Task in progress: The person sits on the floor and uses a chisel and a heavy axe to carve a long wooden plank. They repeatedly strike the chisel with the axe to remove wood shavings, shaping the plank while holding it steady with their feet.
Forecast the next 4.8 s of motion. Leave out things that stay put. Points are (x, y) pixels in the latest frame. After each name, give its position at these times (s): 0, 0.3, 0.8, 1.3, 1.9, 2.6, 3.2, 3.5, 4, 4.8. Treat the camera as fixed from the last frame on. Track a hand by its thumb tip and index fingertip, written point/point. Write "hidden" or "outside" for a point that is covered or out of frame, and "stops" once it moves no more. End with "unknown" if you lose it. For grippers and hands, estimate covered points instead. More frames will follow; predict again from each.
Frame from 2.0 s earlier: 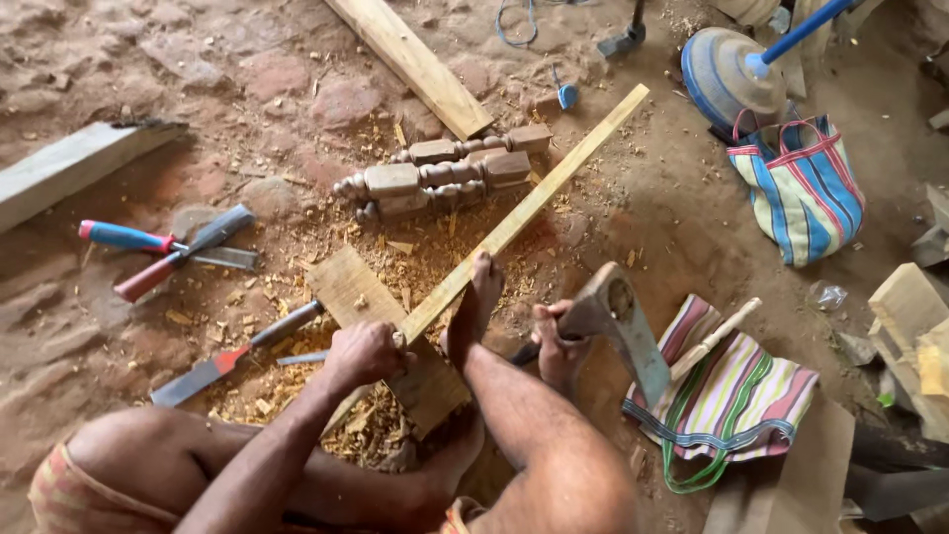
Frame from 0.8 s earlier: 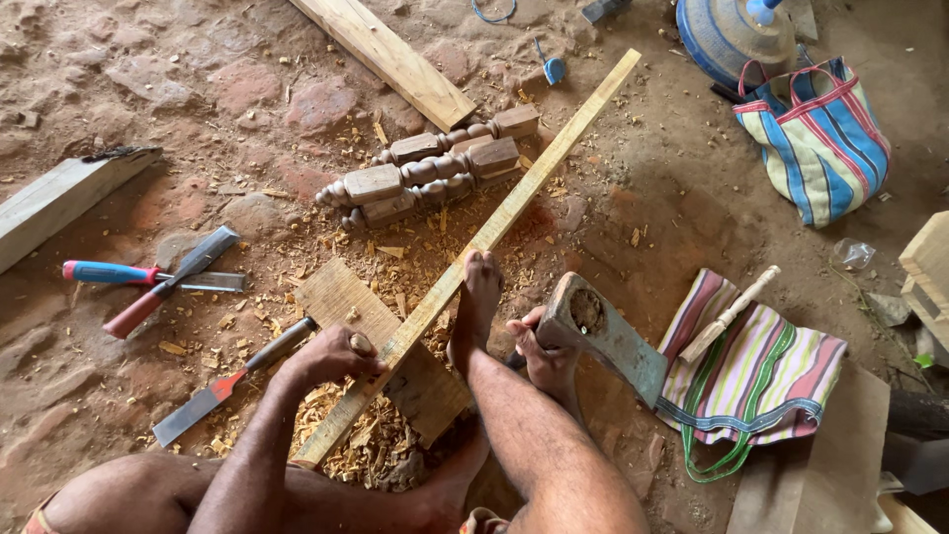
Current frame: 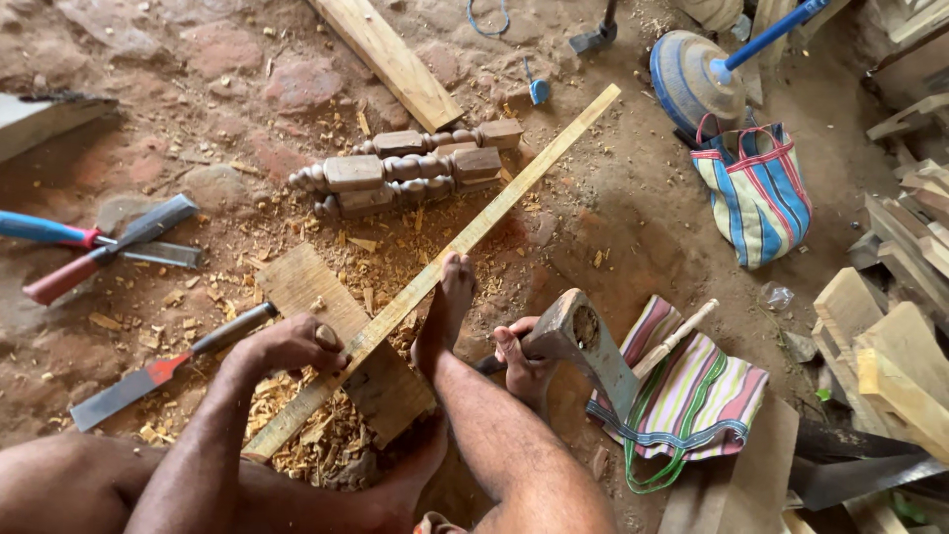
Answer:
heavy iron axe (adze) with dark handle: (564, 334) (567, 334) (592, 345) (591, 347) (600, 340) (576, 341) (458, 304) (538, 286) (552, 321) (562, 330)
narrow chisel with wooden handle: (325, 337) (335, 336) (273, 344) (388, 299) (349, 299) (385, 326) (384, 328) (395, 336) (400, 336) (232, 309)
left hand: (346, 359)/(336, 362) (349, 358)/(340, 352) (339, 333)/(333, 350) (423, 314)/(406, 304) (393, 303)/(373, 306) (415, 335)/(398, 324) (405, 345)/(407, 324) (411, 357)/(410, 332) (414, 335)/(408, 337) (335, 294)/(337, 305)
right hand: (500, 331)/(517, 329) (502, 332)/(520, 329) (431, 280)/(453, 258) (429, 278)/(396, 273) (436, 284)/(397, 279) (514, 335)/(532, 328) (440, 357)/(450, 339) (428, 333)/(436, 316) (488, 334)/(501, 328) (421, 279)/(441, 272)

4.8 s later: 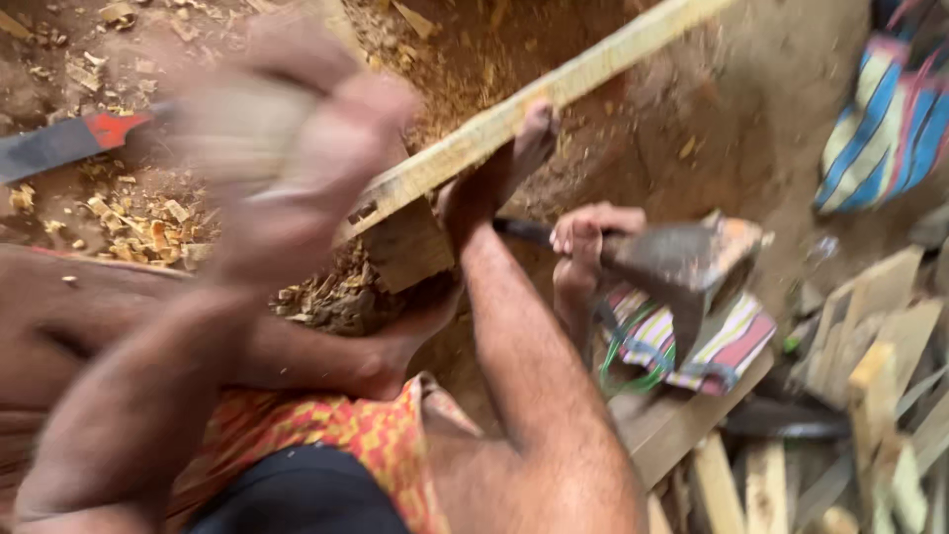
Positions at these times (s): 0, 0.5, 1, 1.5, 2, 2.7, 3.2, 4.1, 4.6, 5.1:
heavy iron axe (adze) with dark handle: (667, 260) (698, 264) (708, 267) (704, 266) (565, 172) (592, 195) (571, 194) (640, 247) (645, 253) (647, 255)
narrow chisel with wooden handle: (252, 133) (382, 102) (400, 106) (366, 135) (417, 170) (413, 171) (405, 169) (398, 170) stops
left hand: (430, 157)/(426, 172) (441, 123)/(415, 129) (456, 129)/(425, 125) (441, 104)/(417, 116) (462, 182)/(450, 142) (451, 188)/(446, 171) (454, 202)/(432, 198) (452, 198)/(422, 198) stops
right hand: (513, 120)/(536, 112) (518, 112)/(544, 98) (468, 120)/(535, 112) (608, 225)/(620, 224) (494, 225)/(509, 188) (493, 232)/(514, 177) (506, 218)/(542, 169) (573, 213)/(583, 218) (546, 125)/(552, 98) (544, 127)/(549, 106)

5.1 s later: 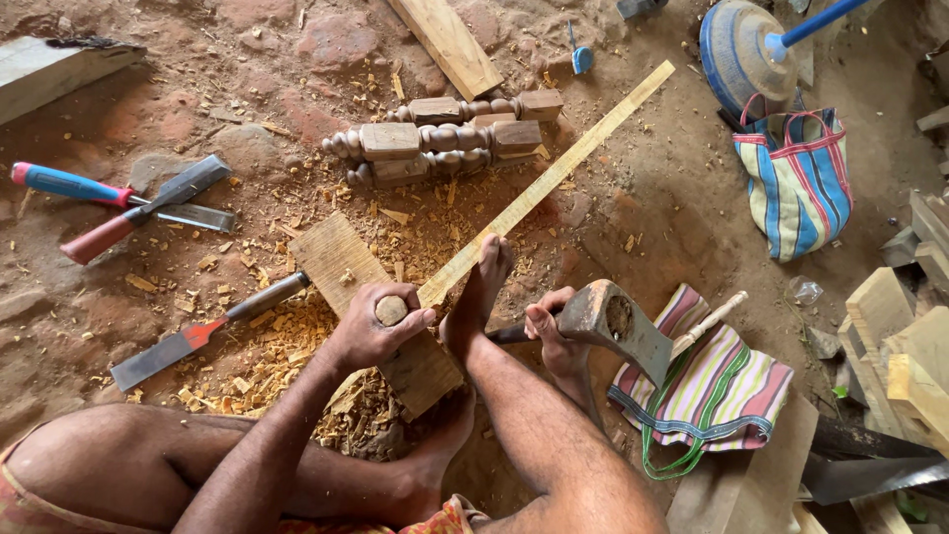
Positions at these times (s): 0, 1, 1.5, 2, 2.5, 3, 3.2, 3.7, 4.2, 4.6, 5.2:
heavy iron axe (adze) with dark handle: (601, 319) (591, 320) (588, 320) (582, 315) (594, 304) (585, 305) (594, 303) (571, 309) (577, 313) stops
narrow chisel with wooden handle: (390, 310) (387, 312) (388, 312) (395, 324) (414, 308) (389, 265) (309, 326) (262, 371) (258, 365) stops
left hand: (433, 317)/(414, 323) (431, 318)/(410, 326) (429, 319)/(410, 327) (428, 327)/(420, 335) (440, 298)/(436, 299) (456, 296)/(446, 290) (426, 350)/(406, 324) (384, 348)/(352, 347) stops
right hand: (487, 252)/(492, 241) (488, 265)/(494, 257) (509, 284)/(513, 271) (530, 303)/(533, 293) (468, 280)/(479, 275) (455, 275)/(469, 274) (529, 302)/(537, 303) (480, 279)/(494, 280) (462, 249)/(476, 252) (467, 248)/(482, 250) (477, 246)/(492, 247)

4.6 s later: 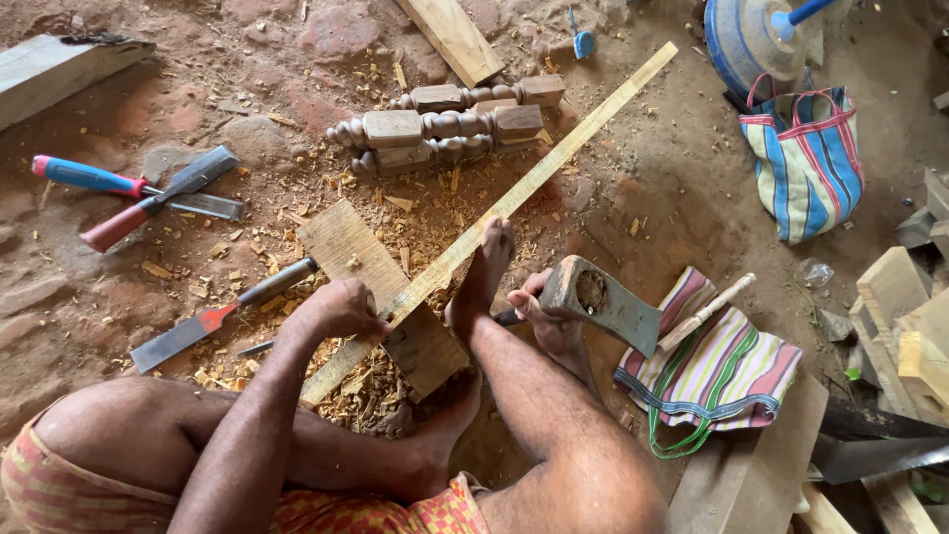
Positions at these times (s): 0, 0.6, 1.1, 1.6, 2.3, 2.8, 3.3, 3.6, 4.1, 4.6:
heavy iron axe (adze) with dark handle: (581, 294) (582, 297) (589, 298) (592, 295) (594, 296) (598, 297) (608, 288) (610, 284) (614, 277) (615, 277)
narrow chisel with wooden handle: (273, 344) (271, 344) (273, 340) (279, 338) (278, 338) (281, 337) (296, 327) (303, 321) (310, 313) (311, 312)
left hand: (387, 329)/(358, 334) (388, 328)/(361, 333) (381, 328)/(369, 327) (381, 327)/(371, 327) (381, 327)/(370, 330) (382, 326)/(369, 330) (381, 321)/(377, 323) (377, 313)/(378, 318) stops
right hand: (470, 230)/(485, 233) (479, 228)/(494, 230) (482, 227)/(498, 227) (488, 226)/(504, 223) (498, 223)/(512, 220) (491, 229)/(508, 215) (460, 243)/(498, 209) (462, 234)/(499, 206) (442, 249)/(486, 212) (443, 246)/(489, 211)

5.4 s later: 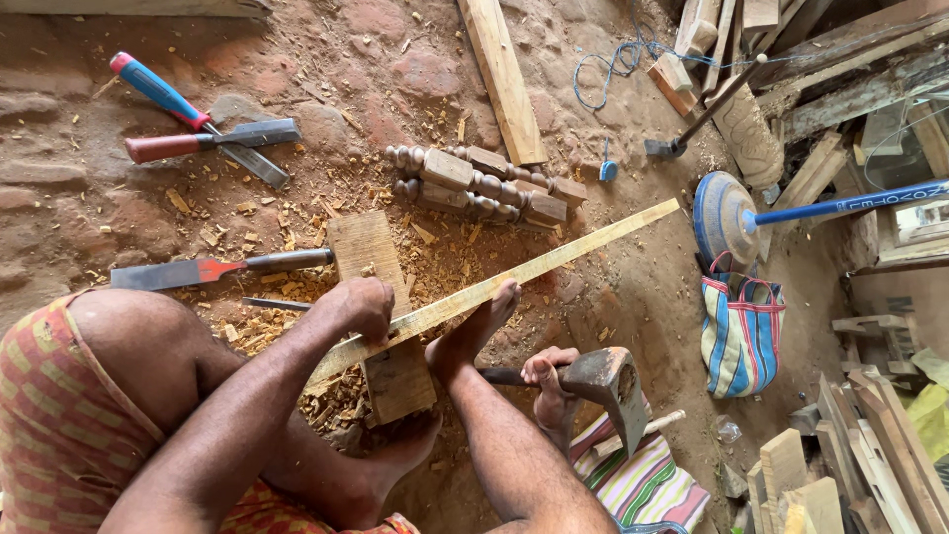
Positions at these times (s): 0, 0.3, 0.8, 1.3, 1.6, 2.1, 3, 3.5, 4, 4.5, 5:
heavy iron axe (adze) with dark handle: (596, 380) (597, 380) (597, 379) (598, 378) (597, 379) (598, 379) (601, 379) (594, 379) (590, 377) (560, 391) (556, 390)
narrow chisel with wooden handle: (304, 307) (305, 307) (305, 306) (308, 305) (307, 306) (311, 305) (325, 302) (321, 299) (312, 296) (275, 303) (270, 302)
left hand: (370, 330)/(369, 334) (369, 329)/(369, 334) (370, 329)/(368, 334) (372, 326)/(371, 334) (374, 328)/(373, 336) (381, 319)/(373, 331) (383, 315)/(375, 334) (381, 318)/(373, 335) (381, 326)/(377, 331) (366, 320)/(374, 329) (357, 329)/(361, 333)
right hand: (448, 298)/(508, 281) (456, 300)/(508, 281) (455, 297)/(509, 279) (461, 298)/(511, 280) (461, 300)/(511, 280) (459, 295)/(512, 280) (448, 296)/(511, 280) (471, 299)/(518, 286) (483, 294)/(516, 289) (505, 298)/(519, 295) (514, 296)/(515, 293)

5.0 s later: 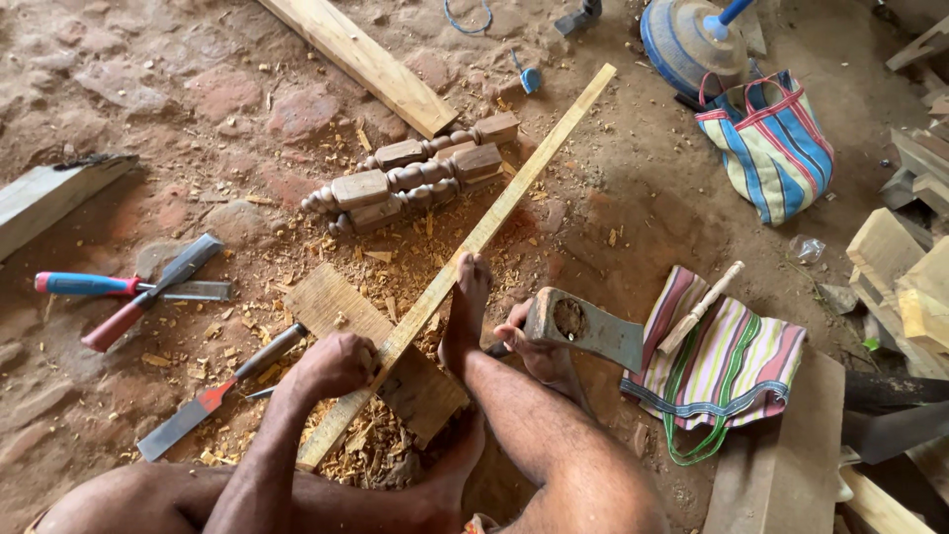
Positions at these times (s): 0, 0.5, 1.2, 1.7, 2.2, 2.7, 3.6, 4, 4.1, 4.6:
heavy iron axe (adze) with dark handle: (560, 322) (560, 328) (565, 310) (587, 272) (592, 282) (609, 291) (629, 313) (616, 314) (576, 309) (644, 313)
narrow chisel with wooden handle: (274, 390) (275, 388) (442, 358) (436, 372) (433, 366) (409, 303) (331, 309) (429, 303) (436, 304) (449, 296)
left hand: (364, 368)/(371, 369) (360, 364)/(370, 369) (514, 371)/(552, 343) (513, 357)/(561, 331) (510, 369)/(539, 356) (455, 313)/(438, 305) (301, 253)/(303, 262) (455, 312)/(436, 302) (463, 313)/(444, 299) (470, 306)/(457, 283)
right hand: (466, 263)/(477, 255) (474, 262)/(480, 258) (508, 311)/(521, 314) (522, 279)/(533, 281) (527, 285)/(537, 290) (538, 293)/(549, 294) (455, 273)/(473, 251) (461, 289)/(462, 270) (478, 294)/(469, 278) (569, 311)/(582, 314)

